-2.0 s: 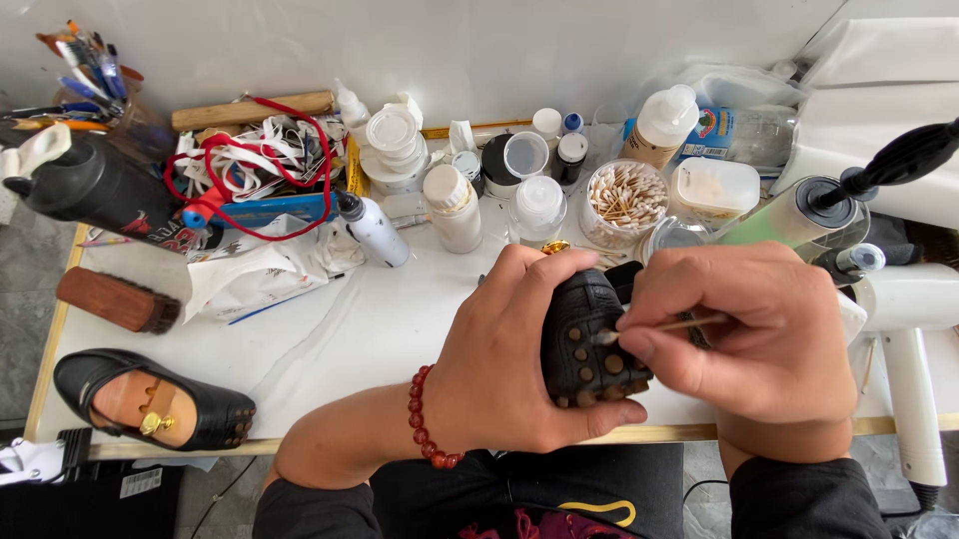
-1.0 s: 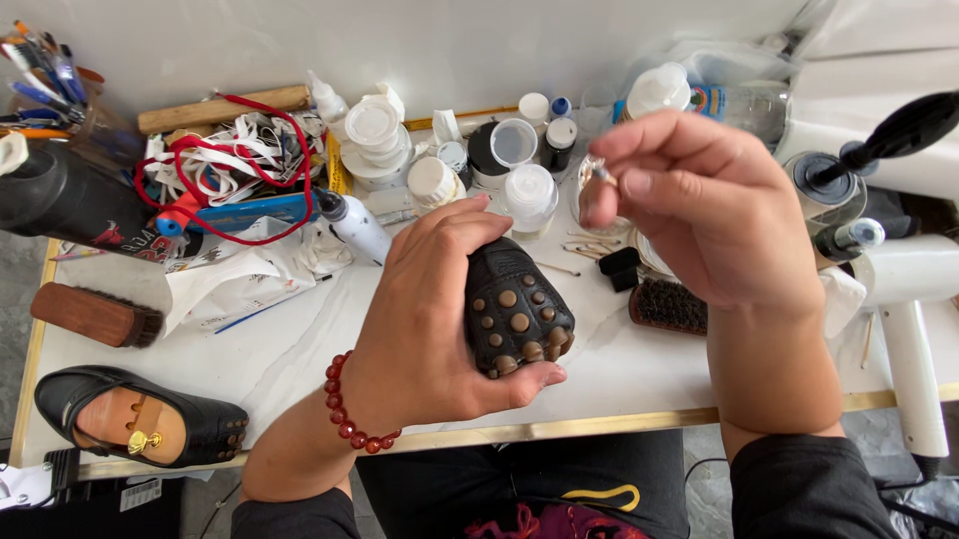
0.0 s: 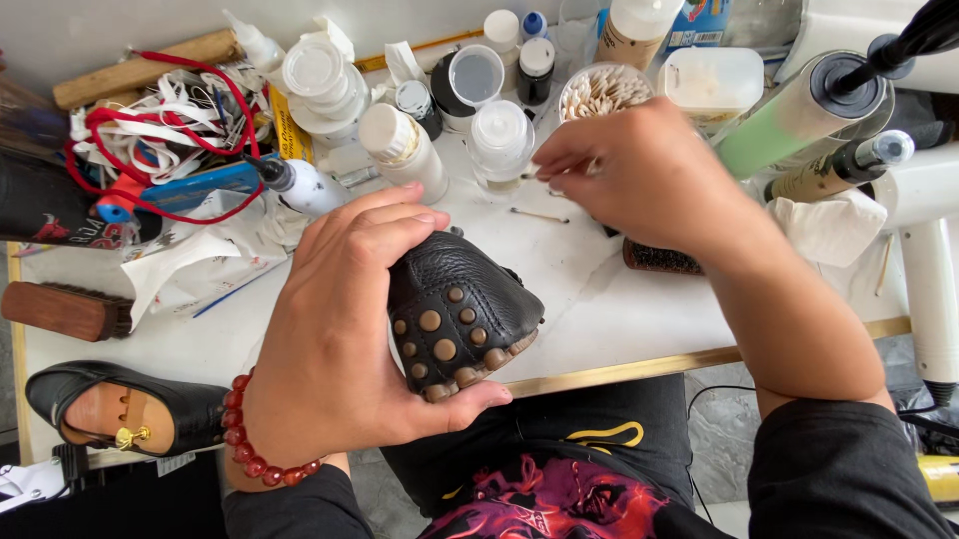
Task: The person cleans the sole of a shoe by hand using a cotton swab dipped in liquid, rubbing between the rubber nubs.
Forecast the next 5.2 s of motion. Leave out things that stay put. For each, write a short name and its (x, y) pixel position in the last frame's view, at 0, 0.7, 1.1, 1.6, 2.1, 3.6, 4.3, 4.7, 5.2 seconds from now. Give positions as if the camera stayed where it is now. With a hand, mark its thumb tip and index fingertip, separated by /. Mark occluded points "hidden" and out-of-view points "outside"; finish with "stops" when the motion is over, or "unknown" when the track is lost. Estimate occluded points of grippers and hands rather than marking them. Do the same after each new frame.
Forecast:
black leather loafer with rubber nubs: (457, 311) (469, 316) (471, 324) (473, 336) (478, 332) (479, 327) (482, 341) stops
wooden cotton swab: (557, 172) (550, 212) stops
left hand: (506, 388)/(435, 220) (515, 391)/(441, 226) (515, 397)/(442, 236) (522, 410)/(450, 242) (524, 409)/(454, 243) (530, 419)/(456, 220) (536, 432)/(462, 238) (538, 438)/(465, 245) (534, 434)/(467, 245)
right hand: (556, 180)/(544, 156) (752, 44)/(645, 61) (664, 56)/(660, 24) (578, 135)/(573, 105) (571, 129)/(570, 91) (525, 141)/(504, 104) (516, 141)/(497, 101) (519, 139)/(503, 98) (599, 37)/(565, 43)

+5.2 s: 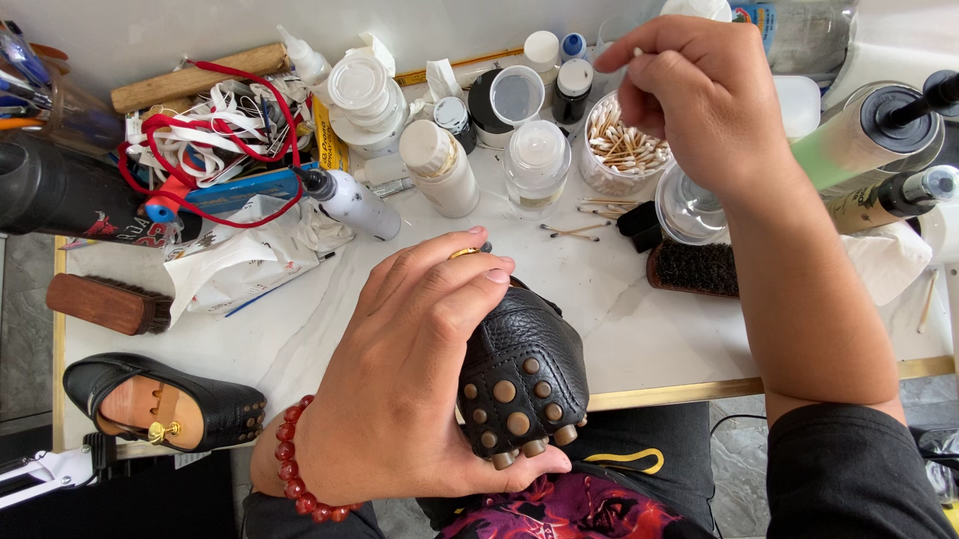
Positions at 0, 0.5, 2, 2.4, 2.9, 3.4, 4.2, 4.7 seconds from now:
black leather loafer with rubber nubs: (521, 368) (520, 370) (515, 368) (520, 360) (523, 366) (519, 366) (519, 340) (516, 347)
wooden cotton swab: (638, 57) (576, 104) (592, 110) (615, 239) (683, 341) (667, 295) (677, 380) (670, 374)
left hand: (562, 459)/(507, 274) (557, 466)/(500, 279) (561, 447)/(489, 277) (571, 443)/(496, 266) (573, 451)/(491, 277) (530, 438)/(518, 288) (554, 410)/(491, 262) (563, 414)/(480, 294)
right hand: (640, 63)/(606, 68) (591, 99)/(586, 91) (614, 109)/(617, 98) (686, 249)/(624, 223) (677, 356)/(650, 321) (640, 316)/(628, 301) (617, 365)/(639, 352) (614, 348)/(637, 345)

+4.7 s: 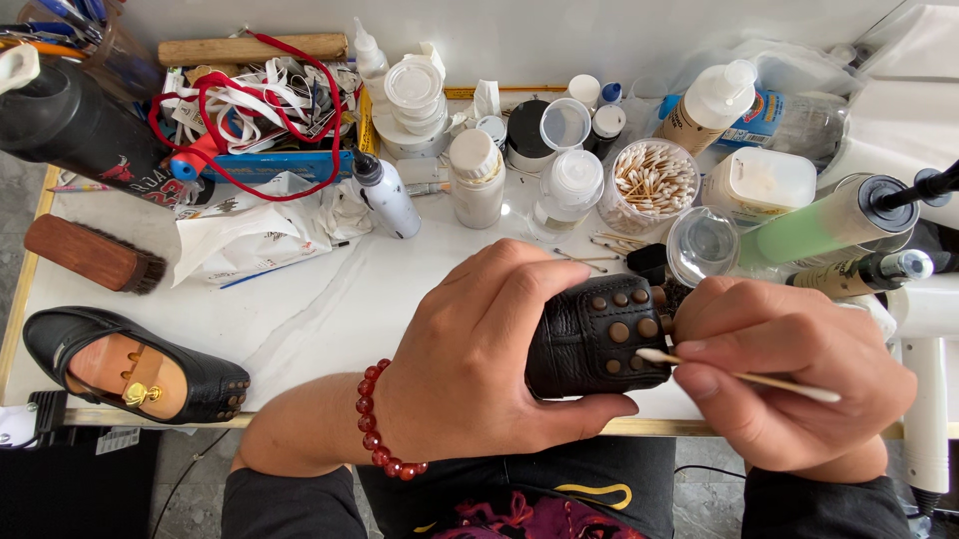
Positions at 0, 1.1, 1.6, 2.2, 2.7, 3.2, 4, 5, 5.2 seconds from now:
black leather loafer with rubber nubs: (596, 335) (576, 368) (575, 382) (571, 378) (570, 374) (564, 392) (574, 416) stops
wooden cotton swab: (737, 374) (693, 326) (692, 349) (687, 353) (692, 366) (693, 421) (688, 447) (699, 426) (693, 433)
left hand: (627, 404)/(576, 281) (588, 443)/(618, 310) (584, 453)/(617, 321) (581, 444)/(612, 316) (581, 442)/(613, 317) (572, 463)/(607, 349) (586, 481)/(614, 369) (592, 475)/(613, 363) (592, 473)/(613, 360)
right hand: (681, 349)/(708, 346) (671, 338)/(673, 350) (666, 357)/(671, 369) (659, 354)/(666, 367) (665, 365)/(667, 365) (650, 407)/(664, 393) (642, 423)/(665, 418) (659, 405)/(671, 405) (655, 413)/(670, 409)

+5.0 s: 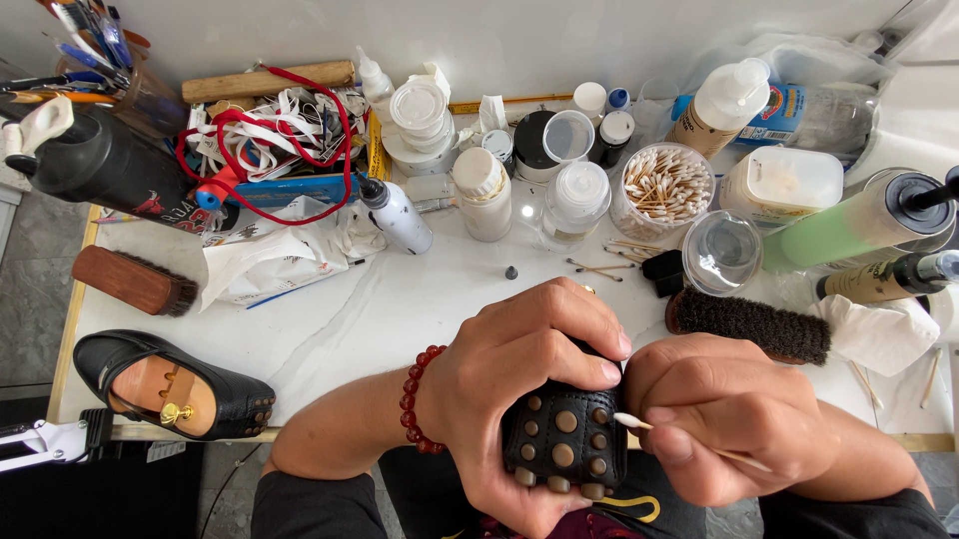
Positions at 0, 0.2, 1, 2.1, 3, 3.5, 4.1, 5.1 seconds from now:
black leather loafer with rubber nubs: (565, 428) (565, 427) (567, 429) (563, 418) (582, 419) (580, 415) (577, 411) (563, 402)
wooden cotton swab: (692, 443) (687, 451) (629, 437) (683, 419) (697, 425) (680, 426) (686, 402) (679, 390)
left hand: (586, 492)/(599, 380) (586, 490)/(600, 378) (590, 494)/(600, 378) (579, 479)/(592, 370) (617, 467)/(590, 355) (623, 462)/(581, 347) (618, 461)/(581, 347) (581, 465)/(587, 346)
right hand: (653, 421)/(662, 422) (649, 429)/(662, 426) (640, 425)/(661, 426) (657, 397)/(680, 412) (654, 389)/(678, 406) (637, 385)/(665, 403) (652, 374)/(685, 402) (643, 381)/(676, 394)

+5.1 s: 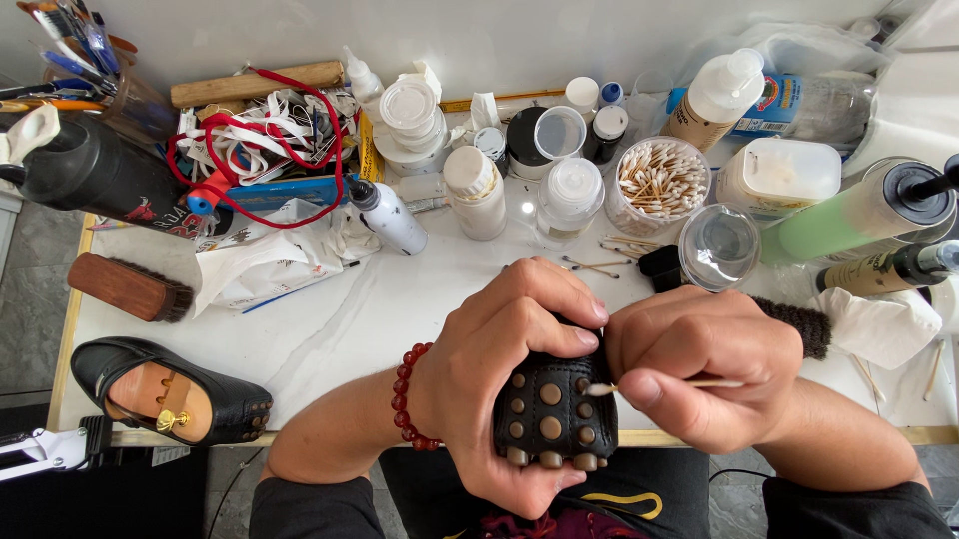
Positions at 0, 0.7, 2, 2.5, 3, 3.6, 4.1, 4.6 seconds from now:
black leather loafer with rubber nubs: (554, 398) (554, 408) (553, 427) (551, 433) stops
wooden cotton swab: (671, 385) (659, 396) (647, 411) (646, 418) (620, 430) (613, 425) (604, 427) (604, 430)
left hand: (574, 461)/(577, 342) (574, 470)/(581, 355) (568, 493)/(591, 377) (566, 500)/(589, 380) stops
right hand: (635, 376)/(668, 389) (632, 383)/(663, 397) (630, 421)/(635, 413) (628, 422)/(638, 424) (621, 430)/(639, 427) stops

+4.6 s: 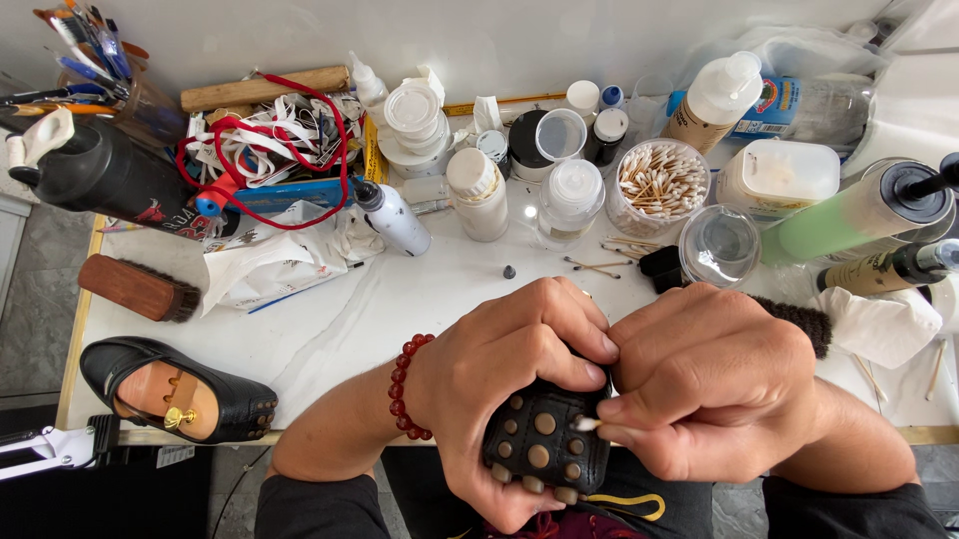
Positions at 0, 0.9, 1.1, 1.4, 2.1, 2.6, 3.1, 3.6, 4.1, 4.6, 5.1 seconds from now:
black leather loafer with rubber nubs: (545, 428) (546, 403) (548, 402) (564, 397) (558, 376) (556, 381) (561, 394) (563, 400) (562, 390) (561, 378) (560, 377)
wooden cotton swab: (602, 425) (637, 394) (669, 391) (679, 387) (608, 390) (605, 397) (610, 409) (620, 406) (615, 404) (614, 391) (609, 378)
left hand: (561, 492)/(587, 381) (551, 478)/(588, 363) (542, 480)/(585, 359) (546, 489)/(586, 363) (546, 455)/(586, 342) (548, 456)/(583, 348) (561, 466)/(590, 360) (568, 468)/(592, 364) (572, 460)/(592, 356) (548, 449)/(585, 336) (550, 448)/(583, 338)
right hand: (616, 422)/(635, 425) (632, 399)/(642, 396) (644, 398)/(660, 395) (650, 392)/(662, 389) (627, 394)/(633, 383) (618, 400)/(638, 391) (610, 404)/(632, 389) (618, 408)/(652, 409) (618, 399)/(655, 405) (621, 394)/(659, 395) (610, 376)/(657, 386)

